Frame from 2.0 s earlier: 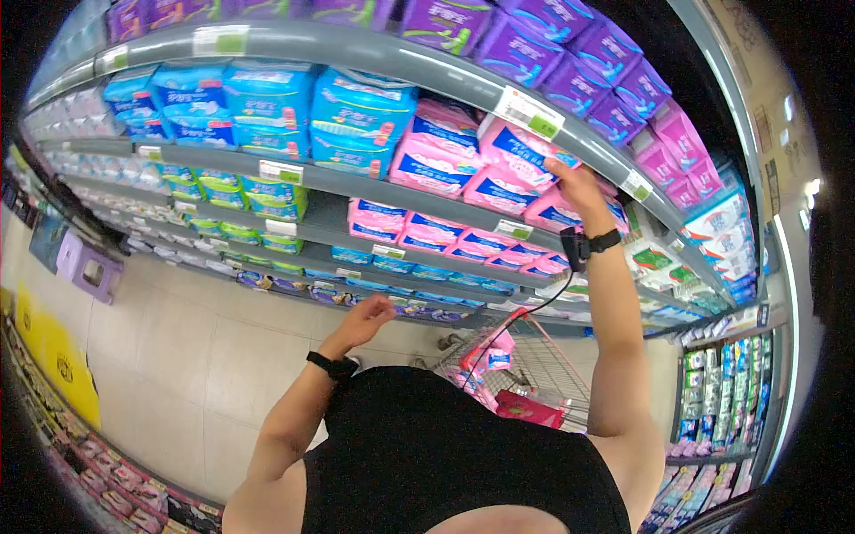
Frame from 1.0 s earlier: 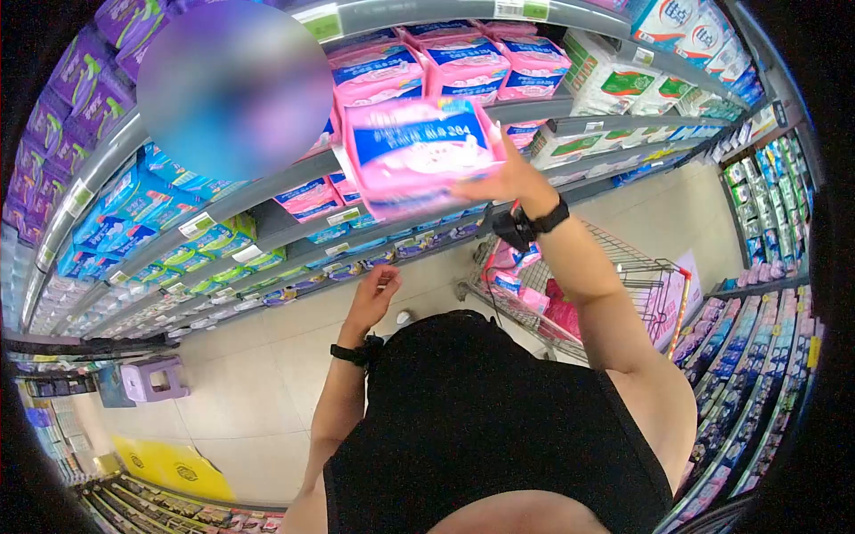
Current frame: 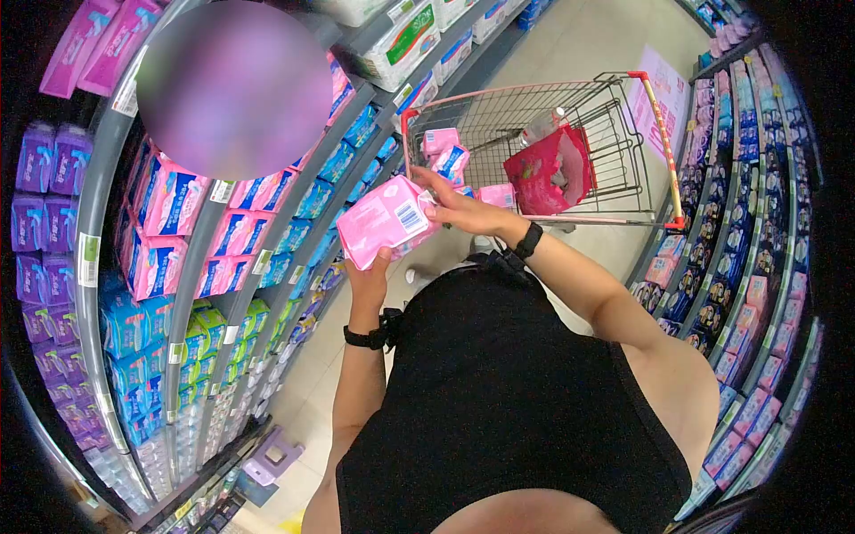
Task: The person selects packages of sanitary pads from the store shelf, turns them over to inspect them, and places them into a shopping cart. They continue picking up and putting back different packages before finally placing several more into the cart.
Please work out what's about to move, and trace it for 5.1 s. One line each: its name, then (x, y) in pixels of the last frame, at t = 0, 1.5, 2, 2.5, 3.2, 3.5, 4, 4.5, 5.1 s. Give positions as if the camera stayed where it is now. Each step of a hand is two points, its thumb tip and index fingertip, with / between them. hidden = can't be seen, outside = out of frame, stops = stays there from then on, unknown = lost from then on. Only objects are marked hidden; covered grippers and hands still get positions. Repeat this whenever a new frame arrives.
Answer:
pink and blue sanitary pad package: (387, 222) (483, 210) (488, 197) (491, 209) (497, 204) (500, 211) (470, 187) (491, 196) (510, 197)
left hand: (388, 246)/(363, 224) (519, 198)/(489, 162) (533, 205)/(494, 162) (526, 211)/(496, 178) (502, 189)/(507, 183) (498, 189)/(495, 183) (507, 194)/(472, 168) (489, 182)/(489, 172) (523, 204)/(518, 197)
right hand: (425, 212)/(413, 174) (542, 218)/(525, 161) (544, 203)/(533, 152) (551, 187)/(530, 159) (545, 197)/(527, 178) (545, 200)/(522, 189) (543, 162)/(528, 147) (542, 175)/(517, 162) (531, 171)/(525, 147)

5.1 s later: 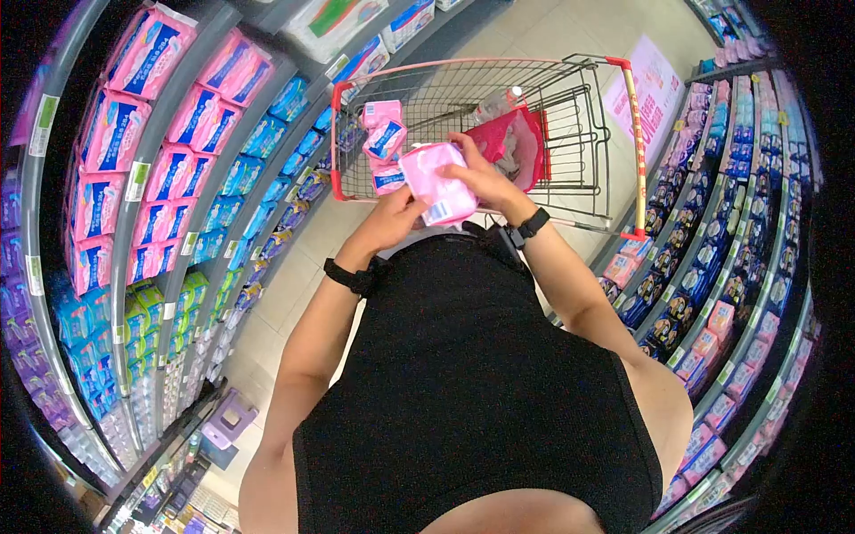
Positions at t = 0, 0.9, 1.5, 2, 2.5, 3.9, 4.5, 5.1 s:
pink and blue sanitary pad package: (438, 184) (392, 161) (371, 175) (371, 175) (371, 175) hidden hidden hidden
pink and blue sanitary pad package: (152, 52) (152, 52) (152, 52) (152, 52) (152, 52) (276, 245) (254, 251) (230, 242)
left hand: (430, 204)/(430, 193) (407, 215)/(403, 208) (401, 216)/(398, 207) (343, 213)/(344, 201) (262, 233)/(268, 220) (261, 315)/(219, 209) (191, 273)/(219, 210) (174, 302)/(186, 224)
right hand: (441, 167)/(446, 135) (417, 145)/(412, 145) (439, 155)/(437, 161) (361, 110)/(358, 108) (123, 80)/(103, 64) (308, 204)/(300, 193) (256, 236)/(274, 191) (225, 222)/(223, 214)

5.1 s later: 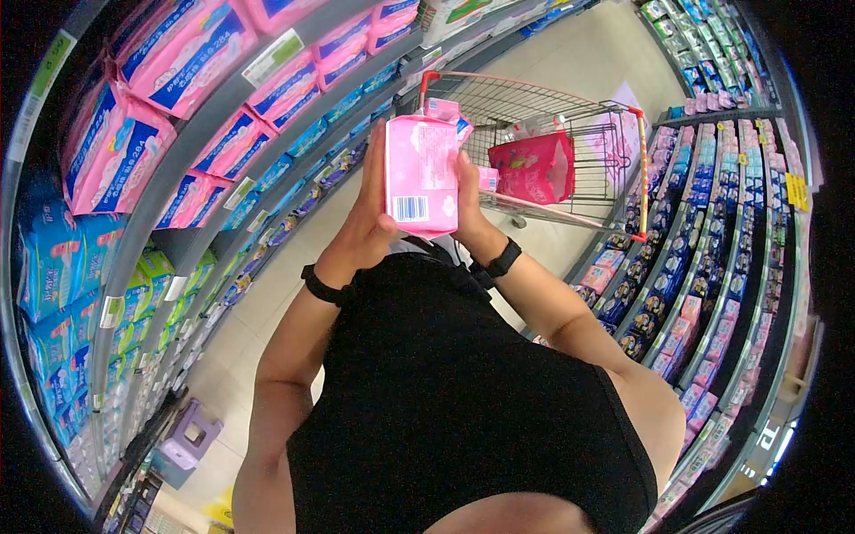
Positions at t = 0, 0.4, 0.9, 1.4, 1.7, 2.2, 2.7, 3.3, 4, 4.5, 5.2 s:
pink and blue sanitary pad package: (422, 175) (430, 176) (423, 179) (395, 177) (382, 176) (404, 160) (426, 155) (428, 146) (415, 139) (398, 136) (490, 132)
left hand: (388, 224)/(382, 132) (377, 212)/(388, 124) (352, 177)/(392, 121) (316, 181)/(360, 124) (299, 183)/(346, 126) (323, 190)/(364, 128) (349, 192)/(386, 117) (347, 183)/(388, 109) (352, 167)/(379, 106) (332, 139)/(361, 92) (483, 128)/(467, 105)
right hand: (460, 145)/(411, 143) (473, 154)/(428, 144) (481, 194)/(452, 138) (454, 194)/(427, 134) (439, 188)/(411, 133) (455, 154)/(429, 105) (498, 141)/(446, 93) (496, 118)/(446, 81) (476, 110)/(435, 79) (457, 131)/(428, 84) (532, 119)/(506, 87)

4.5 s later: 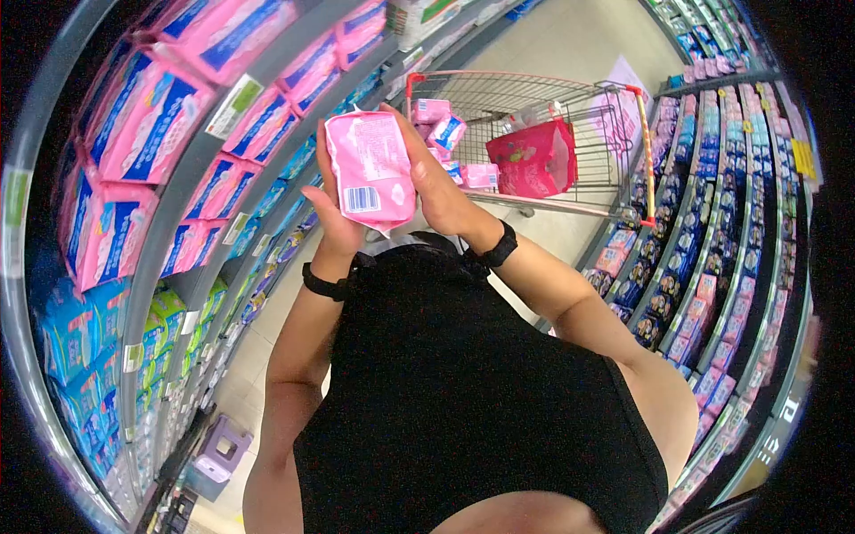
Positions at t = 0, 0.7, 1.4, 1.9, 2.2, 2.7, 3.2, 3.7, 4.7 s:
pink and blue sanitary pad package: (370, 168) (463, 148) (479, 160) (493, 144) (537, 144) (538, 135) (538, 142) (509, 127) (419, 117)
left hand: (297, 192)/(327, 126) (458, 147)/(443, 119) (465, 160)/(453, 149) (493, 138)/(476, 131) (539, 127)/(534, 129) (555, 127)/(535, 117) (534, 127)/(517, 126) (486, 138)/(484, 139) (335, 168)/(343, 167)
right hand: (421, 167)/(392, 110) (510, 130)/(482, 94) (523, 150)/(490, 133) (544, 135)/(523, 119) (576, 133)/(546, 127) (571, 133)/(554, 127) (566, 122)/(547, 121) (543, 118)/(525, 124) (425, 64)/(417, 62)

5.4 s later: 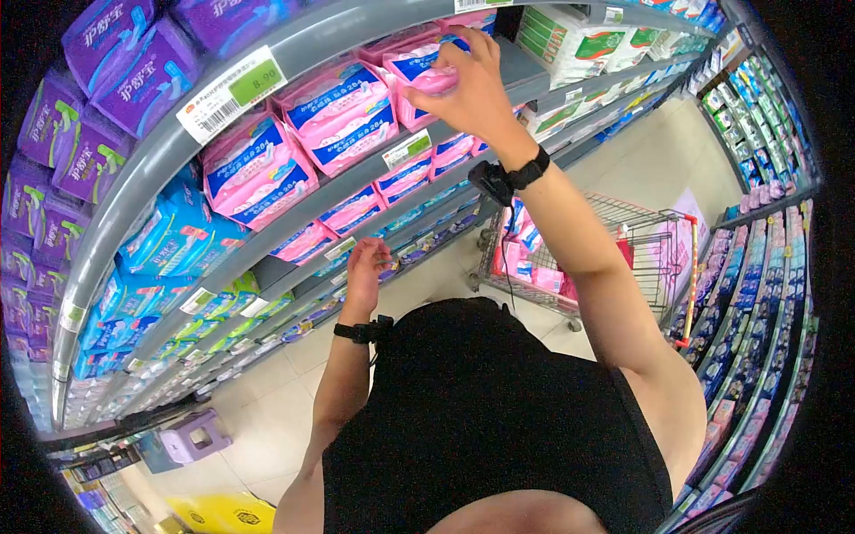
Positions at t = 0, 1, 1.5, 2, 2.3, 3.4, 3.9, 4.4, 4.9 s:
pink and blue sanitary pad package: (426, 77) (484, 233) (449, 234) (459, 233) (453, 236) (462, 243) (465, 245) (503, 250) (535, 246)
left hand: (372, 242)/(379, 245) (425, 242)/(444, 237) (445, 246)/(431, 219) (446, 252)/(417, 204) (447, 257)/(419, 212) (463, 271)/(438, 218) (455, 256)/(432, 213) (516, 280)/(486, 207) (545, 264)/(519, 220)
right hand: (413, 93)/(440, 60) (507, 196)/(480, 187) (491, 207)/(472, 203) (480, 232)/(475, 199) (490, 229)/(482, 191) (489, 227)/(469, 218) (492, 243)/(487, 200) (533, 248)/(522, 227) (573, 253)/(572, 213)

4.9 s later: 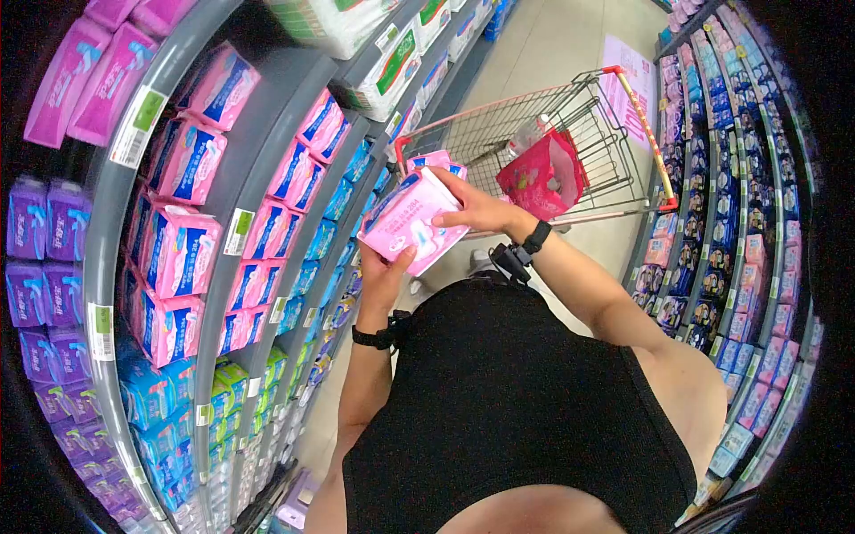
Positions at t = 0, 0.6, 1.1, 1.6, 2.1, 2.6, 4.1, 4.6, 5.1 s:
pink and blue sanitary pad package: (414, 222) (457, 201) (478, 195) (501, 178) (519, 169) (505, 182) (506, 178) (504, 177) (507, 185)
left hand: (415, 248)/(373, 216) (457, 225)/(408, 197) (498, 218)/(433, 187) (510, 197)/(457, 173) (527, 197)/(489, 157) (462, 186)/(474, 182) (480, 181)/(466, 172) (497, 191)/(470, 177) (481, 192)/(471, 186)
right hand: (433, 223)/(422, 173) (481, 200)/(457, 166) (492, 161)/(467, 160) (520, 164)/(498, 137) (531, 153)/(508, 154) (524, 179)/(502, 140) (526, 162)/(507, 145) (528, 165)/(509, 143) (528, 194)/(507, 151)

